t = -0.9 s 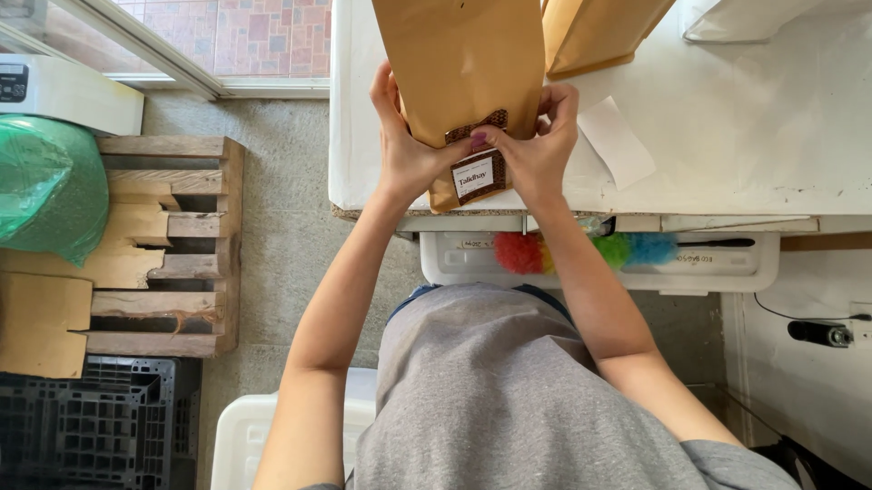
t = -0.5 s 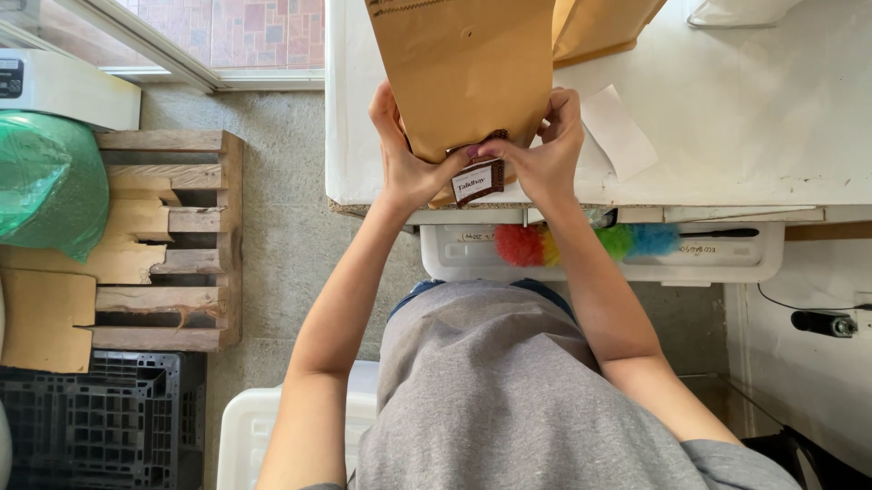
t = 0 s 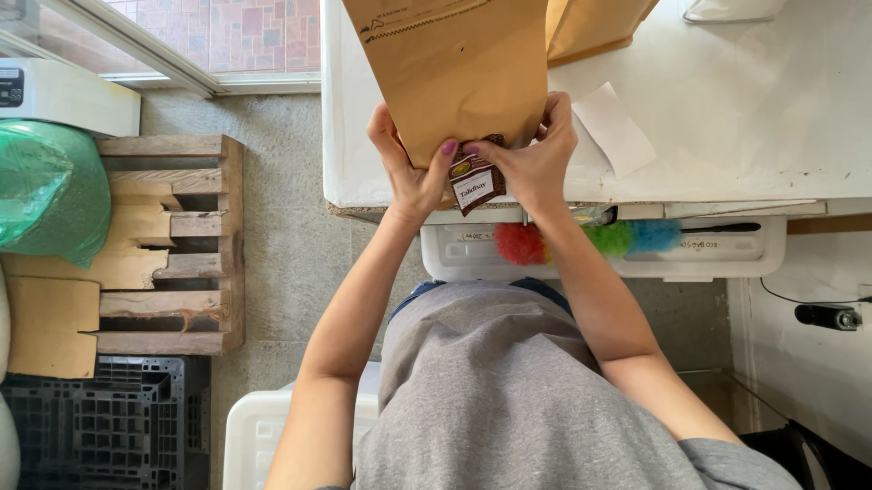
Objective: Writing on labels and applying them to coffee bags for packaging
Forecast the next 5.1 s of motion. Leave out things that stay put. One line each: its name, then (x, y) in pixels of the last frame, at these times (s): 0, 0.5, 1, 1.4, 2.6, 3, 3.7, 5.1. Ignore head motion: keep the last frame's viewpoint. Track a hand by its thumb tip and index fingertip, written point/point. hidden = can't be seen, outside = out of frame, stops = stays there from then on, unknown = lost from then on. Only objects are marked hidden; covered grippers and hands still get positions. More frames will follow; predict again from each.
kraft coffee bag with label: (456, 90) (456, 89) (450, 84) (455, 72) (449, 66) (450, 69) (450, 65) (446, 53)
left hand: (449, 142)/(391, 103) (470, 153)/(381, 83) (465, 151)/(366, 62) (463, 175)/(385, 94) (455, 177)/(396, 89) (455, 178)/(383, 79) (428, 112)/(375, 54) (439, 48)/outside
right hand: (466, 140)/(529, 119) (483, 139)/(525, 106) (462, 155)/(522, 85) (467, 178)/(524, 115) (470, 166)/(521, 106) (484, 124)/(521, 95) (477, 114)/(518, 116) (457, 137)/(506, 94)

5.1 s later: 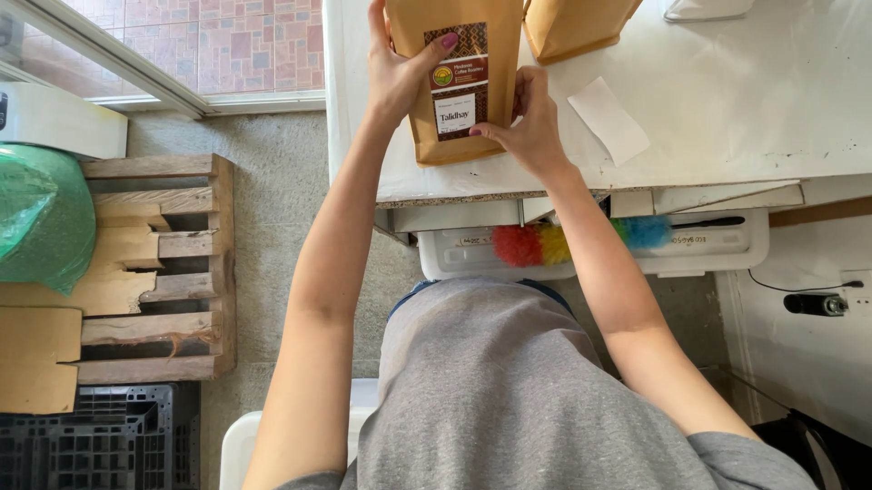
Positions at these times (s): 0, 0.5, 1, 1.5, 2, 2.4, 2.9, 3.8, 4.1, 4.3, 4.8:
kraft coffee bag with label: (455, 48) (453, 46) (452, 44) (454, 47) (458, 49) (446, 45) (426, 47) stops
plain kraft coffee bag: (579, 24) (579, 24) (579, 24) (579, 24) (579, 24) (579, 24) (579, 24) outside outside outside (634, 39)
white label backing paper: (608, 121) (608, 121) (608, 121) (608, 121) (608, 121) (608, 121) (608, 121) (700, 100) (727, 99) (747, 87) (755, 134)
left hand: (450, 40)/outside (448, 37)/outside (443, 34)/outside (437, 40)/outside (441, 60)/(417, 26) (394, 8)/(408, 22) (333, 49)/(329, 19) outside outside outside (578, 93)/(563, 69)
right hand: (467, 127)/(513, 85) (434, 133)/(507, 86) (470, 107)/(510, 71) (473, 37)/(514, 40) (500, 56)/(537, 35) outside outside (664, 129)/(672, 99) (690, 124)/(707, 96) (692, 109)/(708, 83) (602, 245)/(612, 236)

